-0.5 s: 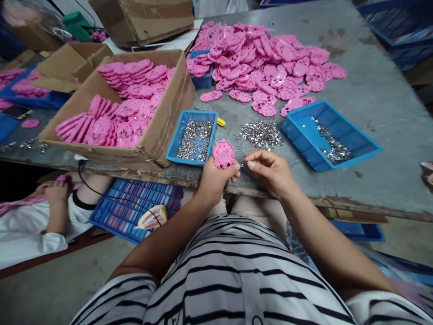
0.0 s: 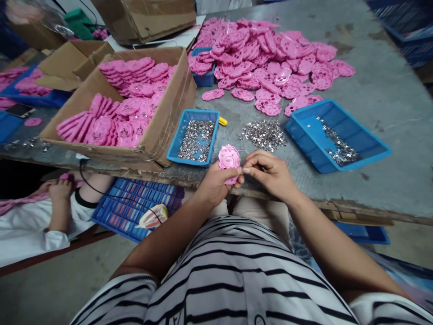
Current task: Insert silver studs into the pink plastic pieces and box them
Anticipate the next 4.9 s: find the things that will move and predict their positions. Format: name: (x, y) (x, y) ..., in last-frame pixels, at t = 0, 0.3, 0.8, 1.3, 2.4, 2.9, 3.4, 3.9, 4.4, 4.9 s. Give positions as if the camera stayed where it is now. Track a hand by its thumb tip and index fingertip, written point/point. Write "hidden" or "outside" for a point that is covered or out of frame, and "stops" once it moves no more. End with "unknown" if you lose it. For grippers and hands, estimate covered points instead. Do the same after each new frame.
pink plastic piece: (229, 162) (230, 162) (229, 166) (231, 168) (232, 164) (228, 164) (232, 170) (236, 173) stops
left hand: (247, 165)/(240, 163) (231, 156)/(236, 153) (242, 179)/(229, 155) (246, 181)/(231, 158) (234, 168)/(230, 146) (237, 177)/(228, 151) (244, 184)/(237, 160) (246, 187)/(245, 163) stops
right hand: (241, 169)/(245, 173) (245, 160)/(248, 166) (238, 164)/(243, 173) (238, 166)/(243, 175) (265, 155)/(263, 157) (246, 165)/(246, 170) (240, 170)/(241, 172) (242, 170)/(246, 176) (242, 171)/(244, 174) (243, 175)/(245, 178)

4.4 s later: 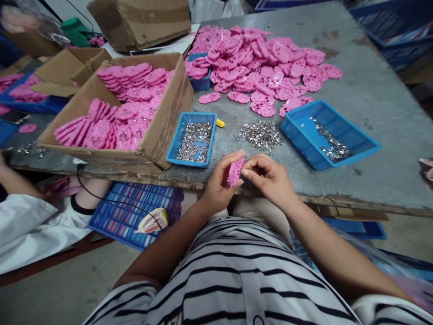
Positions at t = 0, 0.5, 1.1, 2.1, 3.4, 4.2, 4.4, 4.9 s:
pink plastic piece: (235, 172) (237, 175) (227, 171) (228, 169) (228, 166) (234, 173) stops
left hand: (246, 183)/(244, 159) (245, 183)/(246, 161) (232, 174)/(232, 156) (243, 175)/(234, 162) (224, 161)/(226, 144) (220, 152)/(237, 154) stops

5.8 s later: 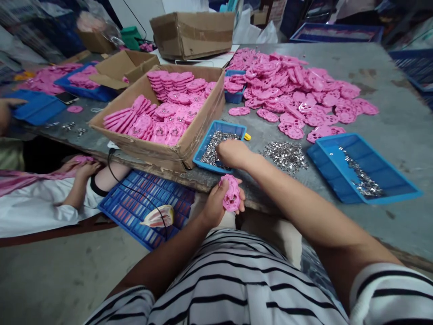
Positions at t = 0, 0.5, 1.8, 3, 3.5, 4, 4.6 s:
pink plastic piece: (231, 193) (230, 179) (243, 183) (247, 182) (252, 181) stops
left hand: (228, 177)/(240, 182) (249, 178)/(238, 170) (242, 175)/(245, 170) (244, 170)/(252, 168) (253, 166)/(258, 173) (256, 169)/(261, 176) (258, 172)/(261, 177)
right hand: (221, 154)/(219, 159) (247, 174)/(250, 176) (253, 185)/(258, 193) (256, 186)/(259, 192) (296, 161)/(295, 157) (292, 163)/(287, 162) (293, 165)/(290, 162)

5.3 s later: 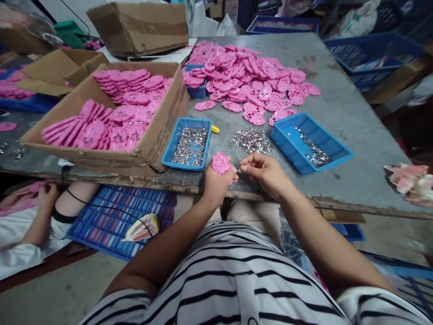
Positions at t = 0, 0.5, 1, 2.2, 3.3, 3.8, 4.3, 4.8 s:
pink plastic piece: (221, 164) (222, 166) (219, 172) (220, 170) (226, 171) (227, 171) (223, 171) (222, 173)
left hand: (237, 168)/(229, 159) (224, 161)/(225, 150) (228, 175)/(223, 159) (223, 171)/(225, 157) (230, 173)/(228, 164) (231, 173)/(229, 165) (235, 170)/(225, 161) (238, 173)/(222, 165)
right hand: (237, 168)/(242, 166) (238, 167)/(243, 171) (230, 172)/(235, 180) (232, 171)/(239, 178) (291, 144)/(287, 146) (295, 143)/(290, 143) (250, 151)/(255, 157) (232, 172)/(239, 176)

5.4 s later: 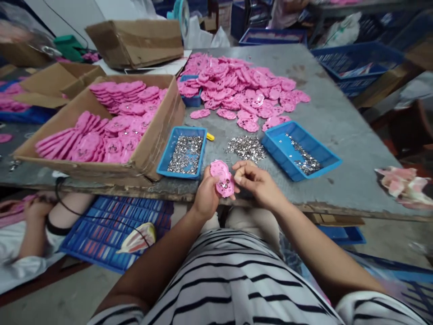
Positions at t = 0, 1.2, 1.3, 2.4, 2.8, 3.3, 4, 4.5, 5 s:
pink plastic piece: (223, 178) (228, 186) (228, 185) (231, 184) (231, 183) (231, 182) (231, 183) (231, 182) (229, 180)
left hand: (224, 176)/(223, 167) (228, 174)/(232, 168) (228, 175)/(232, 167) (232, 175)/(238, 166) (234, 175)/(239, 168) (236, 174)/(238, 170) (235, 178)/(238, 169) (238, 186)/(236, 169) (236, 189)/(234, 170)

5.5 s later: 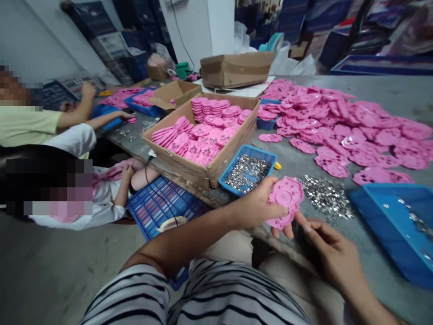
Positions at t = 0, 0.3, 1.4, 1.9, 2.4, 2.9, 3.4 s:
pink plastic piece: (284, 201) (209, 108) hidden (176, 138) stops
pink plastic piece: (271, 137) (271, 137) (271, 137) (271, 137) (270, 139) (233, 191) (224, 200)
left hand: (296, 217)/(290, 194) (217, 121)/(213, 106) unknown
right hand: (300, 224)/(300, 230) (298, 228)/(296, 233) (299, 229)/(295, 234) (294, 158)/(290, 155) (275, 143)/(275, 140) (246, 186)/(244, 176) unknown

